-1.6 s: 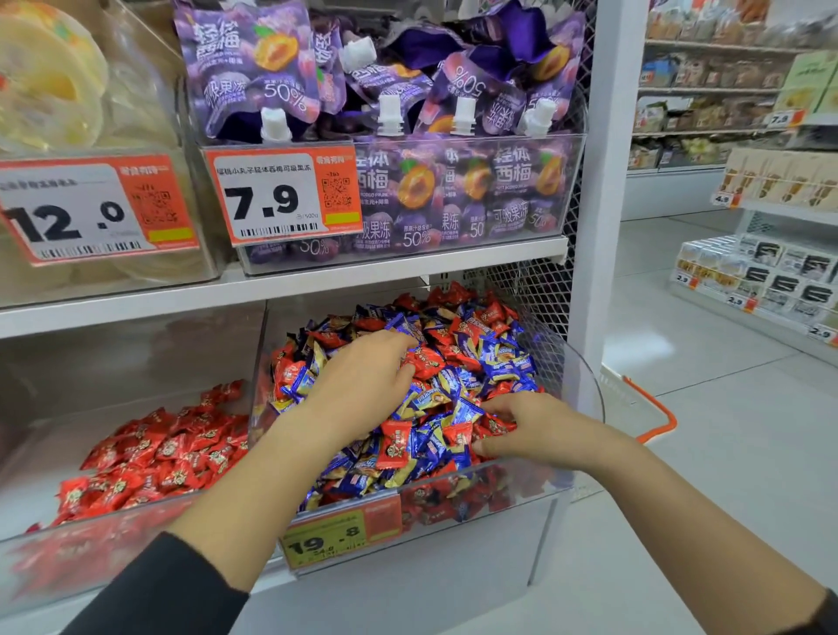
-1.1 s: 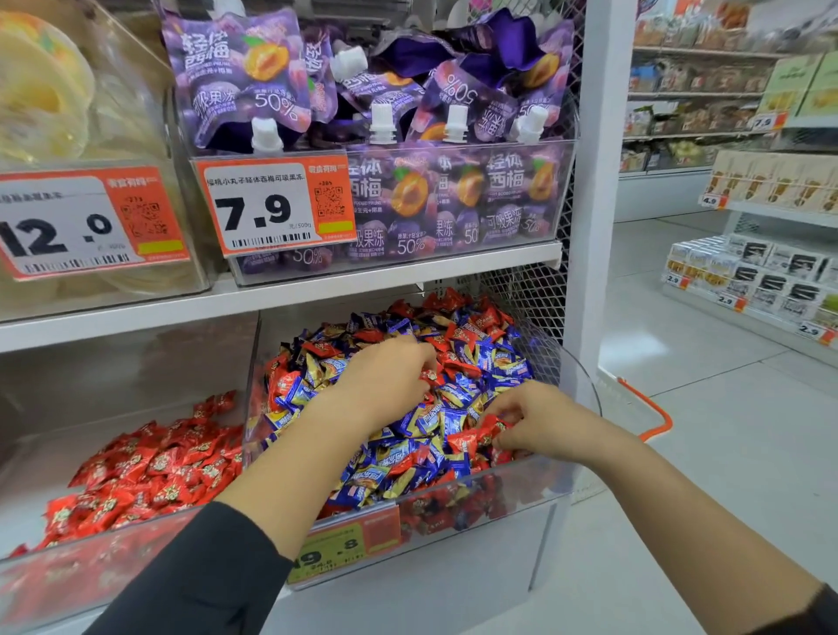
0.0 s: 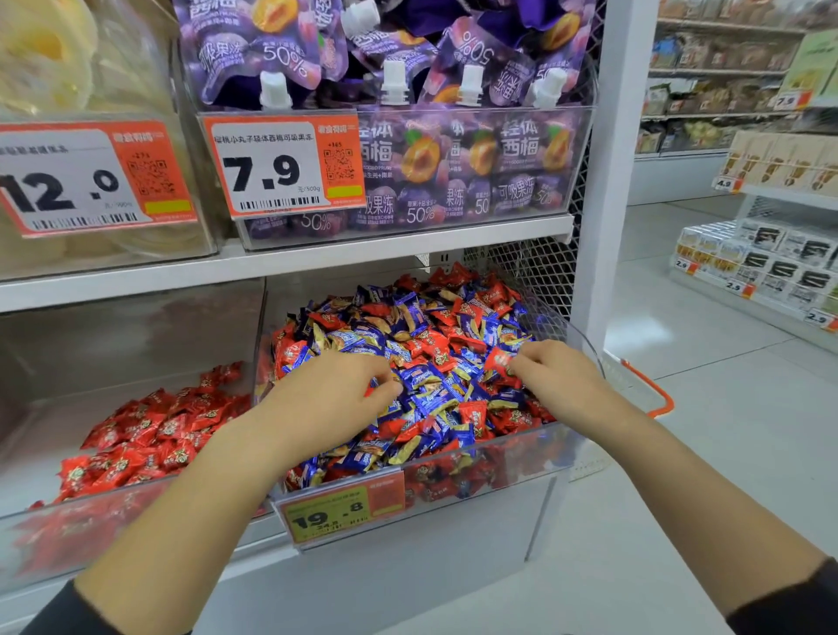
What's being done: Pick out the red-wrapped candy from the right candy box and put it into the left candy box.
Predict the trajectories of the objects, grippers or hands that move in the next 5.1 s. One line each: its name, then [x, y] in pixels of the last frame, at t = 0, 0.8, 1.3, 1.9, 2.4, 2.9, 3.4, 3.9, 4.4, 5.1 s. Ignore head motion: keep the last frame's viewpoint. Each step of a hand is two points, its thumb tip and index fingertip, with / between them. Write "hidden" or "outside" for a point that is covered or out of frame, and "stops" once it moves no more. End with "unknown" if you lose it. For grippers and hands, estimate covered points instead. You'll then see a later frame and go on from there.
handful of red-wrapped candies: [376, 385] [420, 427] [422, 436] [476, 385] [476, 418] [412, 331] [421, 325] [445, 355] [428, 324] [425, 335]
handful of red-wrapped candies: [500, 361] [509, 365] [503, 394] [526, 398] [521, 408] [515, 419] [505, 415] [522, 346] [508, 361] [532, 396]
left hand: [407, 376]/[392, 393] [435, 411]/[436, 382] [431, 432]/[422, 407] [489, 393]/[486, 377] [500, 448]/[490, 440] [439, 348]/[410, 359] [428, 325]/[432, 316] [450, 361]/[443, 338] [442, 323]/[431, 301] [440, 333]/[434, 307]
right hand: [512, 360]/[535, 376] [504, 376]/[531, 379] [470, 412]/[472, 395] [508, 409]/[514, 414] [482, 429]/[493, 439] [486, 442]/[501, 435] [466, 425]/[496, 447] [490, 342]/[511, 359] [489, 362]/[488, 363] [525, 413]/[543, 408]

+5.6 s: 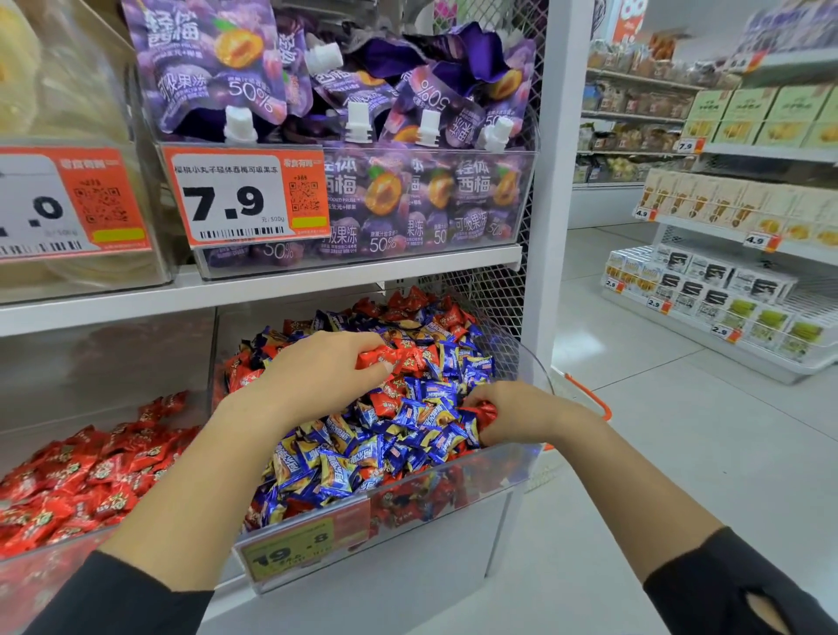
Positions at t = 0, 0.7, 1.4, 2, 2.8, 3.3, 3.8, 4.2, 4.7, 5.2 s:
handful of red-wrapped candies: [376, 359] [239, 363] hidden hidden hidden hidden hidden hidden hidden hidden
handful of red-wrapped candies: [482, 412] [385, 355] hidden hidden hidden hidden hidden hidden hidden hidden
handful of red-wrapped candies: hidden hidden hidden hidden hidden hidden [360, 360] [305, 336] [329, 358] [354, 391]
handful of red-wrapped candies: hidden hidden hidden hidden hidden hidden hidden [445, 354] [440, 340] [435, 327]
left hand: [396, 356]/[390, 338] [257, 360]/[261, 377] outside/[10, 387] [284, 363]/[249, 340] [276, 369]/[236, 348] [344, 354]/[339, 323] [377, 360]/[374, 329] [322, 332]/[321, 333] [342, 345]/[340, 329] [368, 393]/[350, 378]
right hand: [479, 435]/[461, 413] [365, 368]/[348, 348] [100, 393]/[110, 380] [420, 355]/[418, 330] [343, 318]/[330, 317] [410, 338]/[385, 326] [400, 406]/[385, 379] [450, 345]/[448, 354] [446, 333]/[440, 341] [424, 325]/[416, 322]

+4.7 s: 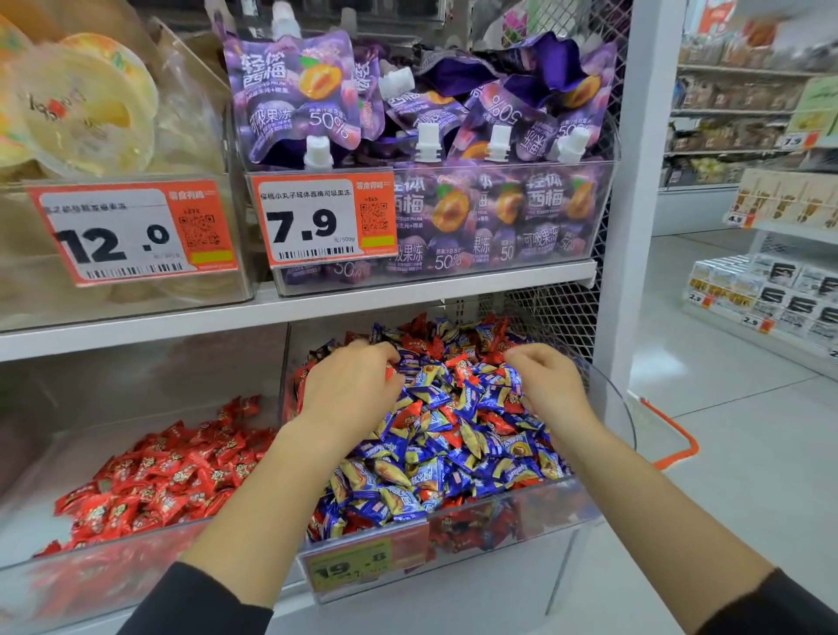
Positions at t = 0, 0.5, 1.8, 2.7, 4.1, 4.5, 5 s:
handful of red-wrapped candies: [390, 373] [414, 409] [446, 411] [447, 419] [203, 406] hidden hidden
handful of red-wrapped candies: [504, 360] [498, 346] [497, 419] [520, 394] [341, 394] hidden hidden
left hand: [404, 361]/[402, 345] [428, 412]/[411, 395] [446, 417]/[444, 412] [469, 433]/[463, 397] [241, 384]/[249, 386] [82, 383]/[141, 393] [316, 382]/[303, 357]
right hand: [510, 352]/[503, 361] [486, 343]/[479, 340] [472, 428]/[485, 419] [508, 390]/[510, 387] [328, 379]/[341, 406] [165, 383]/[178, 373] [429, 370]/[416, 383]

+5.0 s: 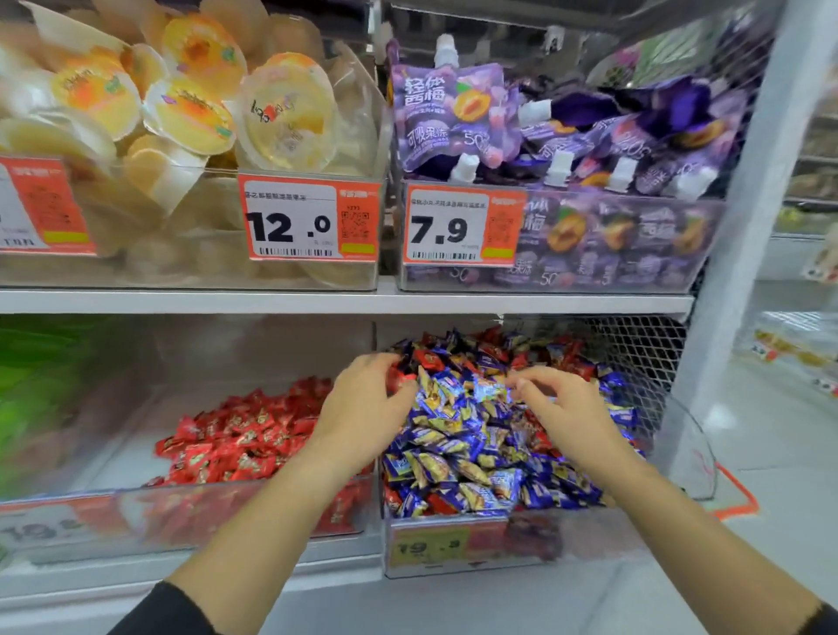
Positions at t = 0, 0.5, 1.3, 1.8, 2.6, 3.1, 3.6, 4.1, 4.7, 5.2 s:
handful of red-wrapped candies: hidden hidden hidden hidden [464, 375] [474, 380] [484, 385] [494, 391] [446, 373] [447, 387]
handful of red-wrapped candies: hidden hidden hidden hidden [561, 426] [551, 412] [568, 423] [622, 404] [593, 400] [496, 390]
left hand: [412, 373]/[397, 349] [409, 381]/[376, 370] [407, 381]/[379, 354] [465, 356]/[471, 335] [469, 366]/[474, 351] [401, 350]/[411, 338] [501, 355]/[487, 360] [492, 372]/[505, 340] [432, 337]/[458, 332] [458, 368]/[441, 378]
right hand: [515, 379]/[502, 389] [558, 339]/[561, 342] [494, 346]/[484, 345] [564, 354]/[535, 353] [562, 423]/[537, 402] [527, 406]/[530, 395] [536, 413]/[562, 428] [603, 399]/[604, 394] [568, 383]/[559, 386] [484, 391]/[474, 353]

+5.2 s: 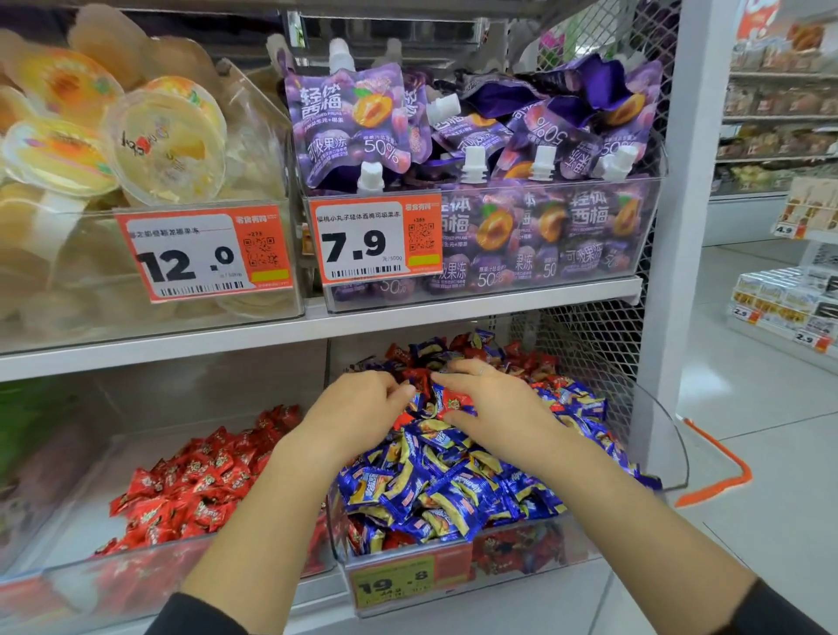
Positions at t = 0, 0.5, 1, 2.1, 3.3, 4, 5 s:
handful of red-wrapped candies: [403, 403] [422, 384] [438, 368] [417, 380] [399, 383] hidden hidden
handful of red-wrapped candies: [453, 399] [560, 361] [531, 389] [530, 385] [489, 369] hidden hidden
left hand: [411, 382]/[398, 394] [422, 363]/[412, 369] [455, 378]/[443, 378] [426, 378]/[423, 384] [405, 379]/[400, 386] [176, 434]/[190, 411] [477, 441]/[480, 401]
right hand: [440, 403]/[427, 364] [538, 360]/[530, 368] [523, 399]/[513, 363] [523, 409]/[520, 359] [484, 367]/[483, 376] [245, 410]/[246, 401] [517, 335]/[515, 346]

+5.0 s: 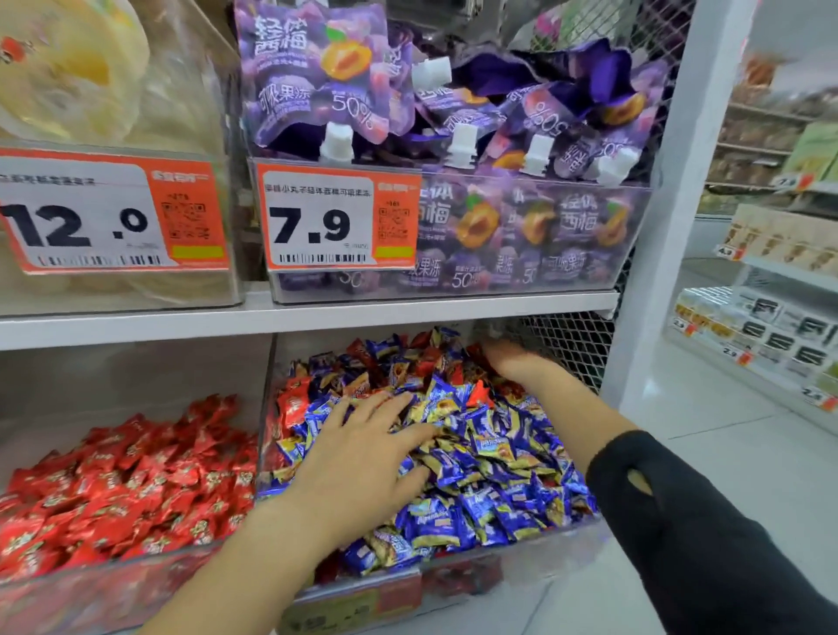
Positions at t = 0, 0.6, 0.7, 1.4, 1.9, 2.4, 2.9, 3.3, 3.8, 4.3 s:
handful of red-wrapped candies: hidden hidden hidden hidden [406, 384] [387, 380] [368, 376] [390, 407] [381, 376] [391, 372]
handful of red-wrapped candies: hidden hidden hidden hidden [463, 391] [481, 357] [469, 393] [534, 364] [511, 399] [526, 377]
left hand: [435, 456]/[441, 410] [431, 458]/[446, 415] [433, 463]/[441, 420] [463, 386]/[442, 345] [398, 376]/[419, 374] [431, 377]/[431, 370] [396, 365]/[364, 378] [405, 410]/[401, 377] [394, 369]/[390, 374] [379, 369]/[403, 364]
right hand: [484, 337]/[480, 348] [429, 346]/[413, 349] [421, 355]/[406, 364] [482, 400]/[460, 385] [444, 405]/[451, 364] [480, 355]/[465, 350] [439, 406]/[455, 397] [515, 370]/[501, 366] [478, 411]/[491, 413] [502, 380]/[501, 378]

